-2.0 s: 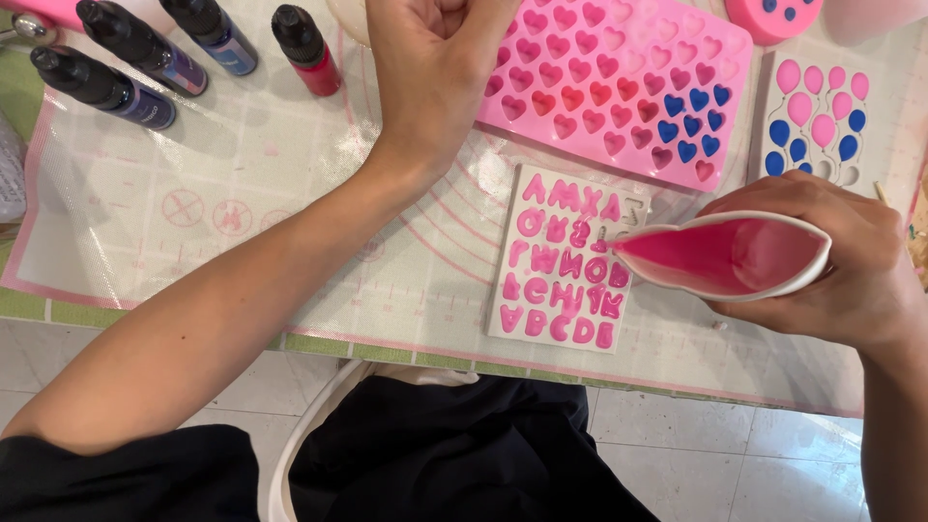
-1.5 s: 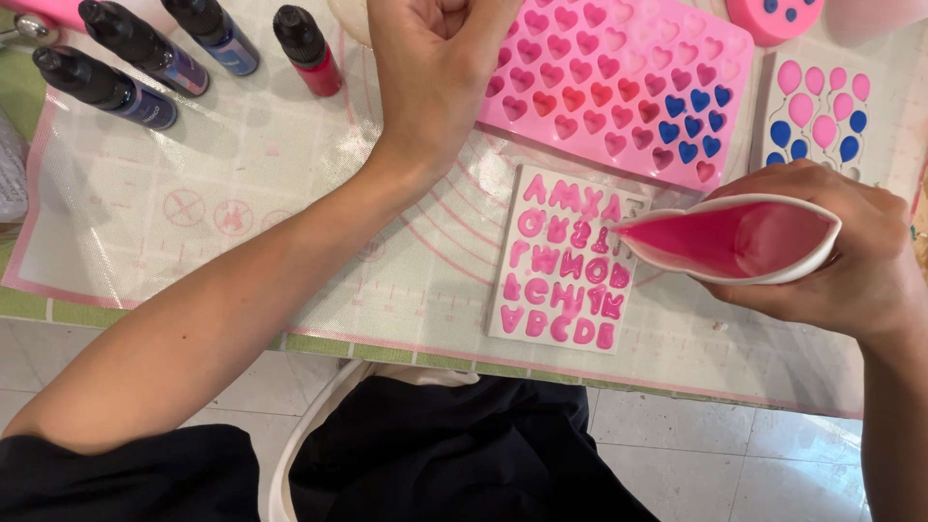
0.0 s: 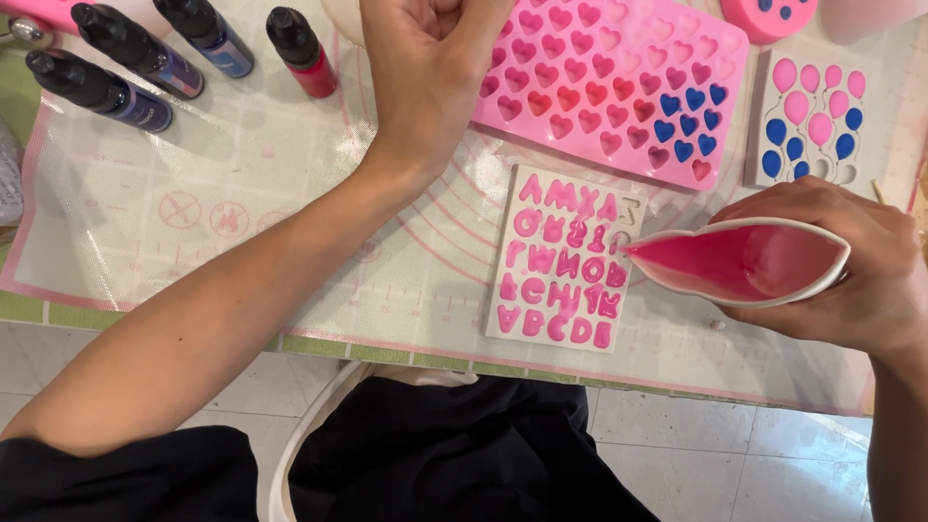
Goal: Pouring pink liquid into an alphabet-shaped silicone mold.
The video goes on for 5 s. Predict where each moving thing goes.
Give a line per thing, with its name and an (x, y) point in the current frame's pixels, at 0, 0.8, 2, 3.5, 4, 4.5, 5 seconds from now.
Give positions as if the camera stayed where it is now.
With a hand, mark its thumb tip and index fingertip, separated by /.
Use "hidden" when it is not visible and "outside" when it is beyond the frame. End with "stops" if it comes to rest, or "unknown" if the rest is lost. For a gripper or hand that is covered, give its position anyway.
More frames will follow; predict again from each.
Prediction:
white silicone pouring cup: (748, 261) (755, 249) (761, 247) (756, 267) (761, 254) (758, 241) (753, 249)
right hand: (717, 306)/(737, 216) (720, 295)/(744, 210) (724, 287)/(752, 203) (731, 317)/(748, 225) (731, 298)/(755, 213) (727, 286)/(753, 197) (719, 293)/(741, 209)

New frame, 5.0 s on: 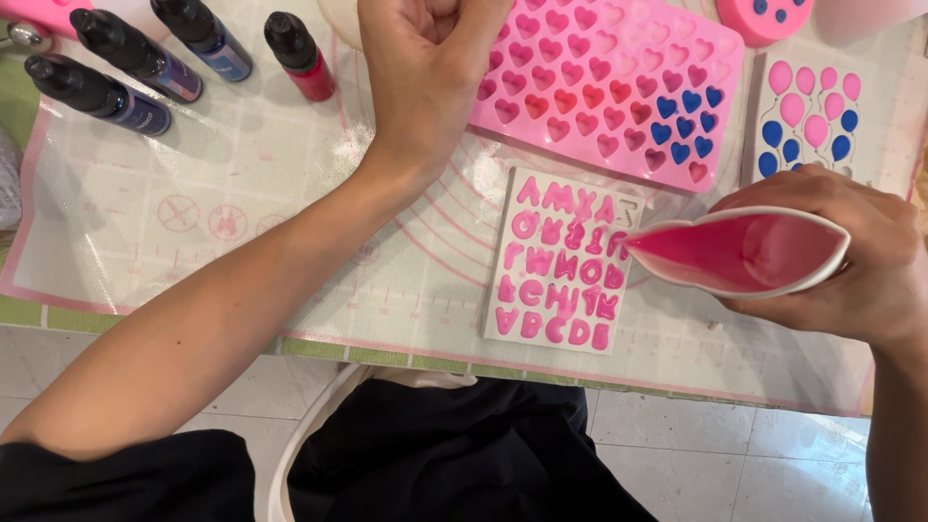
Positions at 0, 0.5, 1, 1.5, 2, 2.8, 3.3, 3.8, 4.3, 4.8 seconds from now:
white silicone pouring cup: (747, 251) (827, 245) (773, 231) (753, 234) (749, 233) (741, 233) (751, 234) (753, 224) (755, 216) (819, 237)
left hand: outside/(452, 61) outside/(458, 47) outside/(506, 13) outside/(509, 2) outside/(511, 2) outside/(515, 1) outside outside outside outside
right hand: (714, 294)/(735, 212) (757, 283)/(781, 215) (727, 274)/(768, 187) (726, 281)/(754, 193) (724, 276)/(752, 189) (719, 281)/(743, 189) (728, 280)/(753, 191) (729, 272)/(753, 182) (728, 264)/(758, 176) (736, 277)/(791, 189)

